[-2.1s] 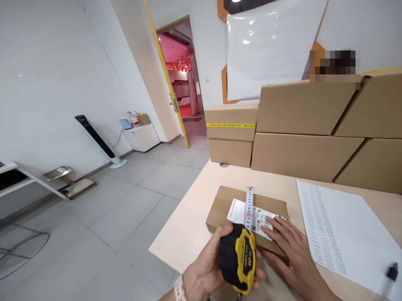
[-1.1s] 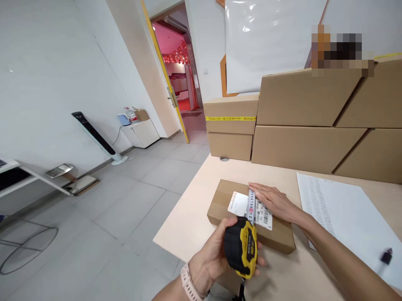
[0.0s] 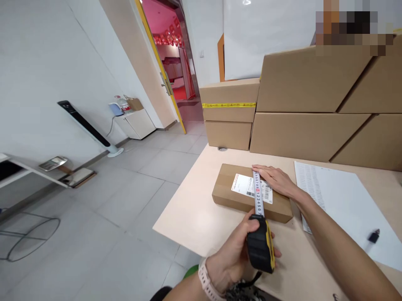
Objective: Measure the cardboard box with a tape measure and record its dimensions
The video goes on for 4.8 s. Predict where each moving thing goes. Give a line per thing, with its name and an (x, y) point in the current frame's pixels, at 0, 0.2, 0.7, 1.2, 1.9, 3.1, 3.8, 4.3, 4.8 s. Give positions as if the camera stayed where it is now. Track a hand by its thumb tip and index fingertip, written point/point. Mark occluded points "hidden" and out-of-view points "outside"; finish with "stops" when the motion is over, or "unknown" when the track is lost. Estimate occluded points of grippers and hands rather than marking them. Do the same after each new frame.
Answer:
yellow and black tape measure: (260, 244) (254, 244) (251, 244) (251, 244) (251, 245) (251, 245) (243, 239) (197, 218) (203, 193)
small cardboard box with shipping label: (252, 191) (252, 191) (252, 191) (252, 191) (252, 191) (252, 191) (252, 191) (252, 193) (257, 182)
left hand: (254, 219)/(262, 214) (251, 220)/(256, 210) (249, 220)/(253, 210) (249, 220)/(251, 209) (249, 220)/(251, 209) (248, 220)/(251, 209) (237, 218)/(246, 205) (194, 206)/(196, 191) (196, 180)/(205, 165)
right hand: (260, 170)/(250, 170) (261, 170)/(250, 170) (260, 170)/(250, 170) (260, 170)/(250, 170) (260, 170)/(251, 170) (260, 170)/(250, 170) (263, 167)/(253, 163) (293, 202)/(286, 188) (289, 206)/(299, 179)

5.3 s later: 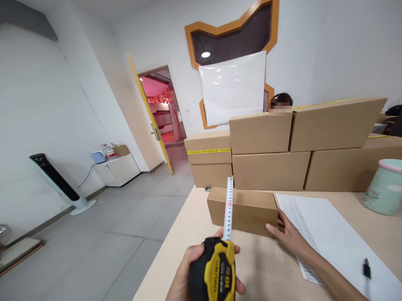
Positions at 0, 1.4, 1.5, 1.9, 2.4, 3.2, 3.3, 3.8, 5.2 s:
yellow and black tape measure: (212, 271) (228, 272) (228, 273) (228, 273) (229, 274) (230, 276) (230, 277) (225, 286) (207, 258)
black and clear pen: (367, 278) (367, 278) (367, 278) (367, 278) (367, 278) (367, 278) (367, 278) (367, 278) outside
left hand: (202, 240)/(224, 229) (215, 228)/(244, 243) (215, 228)/(245, 244) (215, 230)/(244, 245) (216, 231)/(245, 246) (216, 232)/(243, 245) (217, 233)/(243, 245) outside/(234, 241) (347, 299)/(325, 249)
right hand: (270, 221)/(272, 202) (247, 184)/(247, 193) (246, 184)/(247, 193) (247, 184)/(248, 194) (247, 185)/(248, 194) (247, 185)/(248, 195) (247, 185)/(249, 195) (278, 206)/(278, 198) outside

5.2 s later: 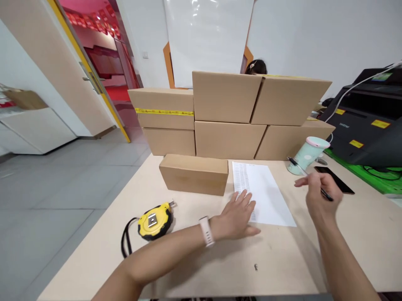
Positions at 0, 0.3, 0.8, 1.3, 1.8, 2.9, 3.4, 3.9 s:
printed sheet of paper: (260, 191) (262, 207) (260, 243) (257, 231) stops
black and clear pen: (310, 178) (293, 170) (261, 185) (271, 190) (268, 186) (272, 186) (268, 185) (264, 186)
left hand: (259, 231)/(255, 201) (274, 264)/(260, 222) (262, 229)/(251, 200) (260, 226)/(249, 199) (260, 226)/(249, 200) (257, 223)/(248, 200) stops
right hand: (311, 175)/(305, 178) (297, 165)/(284, 163) (255, 177)/(251, 180) (249, 182)/(250, 187) (248, 183)/(253, 189) (252, 181)/(257, 187) (249, 184)/(253, 190) (247, 185)/(252, 191)

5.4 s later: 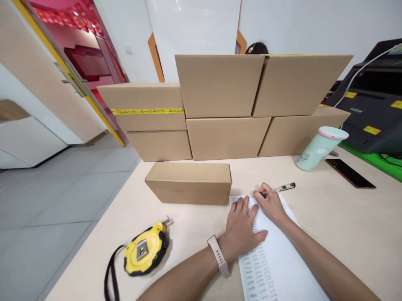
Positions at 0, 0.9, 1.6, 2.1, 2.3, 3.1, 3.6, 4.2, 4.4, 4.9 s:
yellow and black tape measure: (146, 250) (146, 250) (146, 250) (146, 250) (146, 250) (146, 250) (146, 250) (146, 250) (146, 250) (155, 248)
black and clear pen: (275, 189) (275, 189) (276, 188) (276, 188) (276, 189) (277, 188) (277, 187) (278, 200) (268, 209) (268, 215)
right hand: (255, 191)/(261, 197) (255, 191)/(262, 197) (256, 191)/(262, 197) (257, 191)/(263, 196) (257, 190)/(263, 196) (257, 190)/(263, 196) (258, 191)/(264, 196) (266, 188)/(264, 186) (274, 192)/(264, 184) (273, 190)/(266, 179)

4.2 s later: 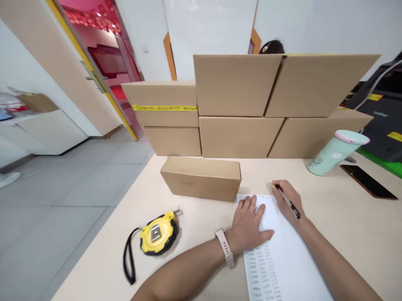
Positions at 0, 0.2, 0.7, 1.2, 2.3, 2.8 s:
yellow and black tape measure: (159, 233) (159, 233) (166, 233) (161, 225) (174, 249) (130, 217)
black and clear pen: (287, 200) (276, 206) (272, 205) stops
left hand: (275, 234)/(265, 207) (276, 233)/(266, 208) (183, 256)/(177, 222) (166, 244)/(160, 221) (147, 283)/(177, 233) (112, 218)/(136, 206)
right hand: (274, 188)/(272, 186) (282, 193)/(272, 185) (282, 191)/(274, 180) (272, 168)/(268, 163) (211, 240)/(209, 234) (250, 187)/(256, 199)

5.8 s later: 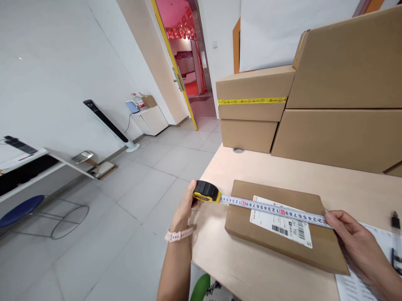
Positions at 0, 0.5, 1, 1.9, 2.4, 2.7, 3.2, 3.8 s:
yellow and black tape measure: (206, 192) (207, 196) outside outside outside outside stops
left hand: (195, 179)/(201, 190) (196, 185)/(206, 191) outside/(283, 291) outside outside/(295, 254) outside/(290, 253) outside/(288, 253) outside/(290, 253)
right hand: (324, 216)/(325, 221) (341, 219)/(340, 224) (342, 192)/(336, 192) (276, 186)/(280, 194) stops

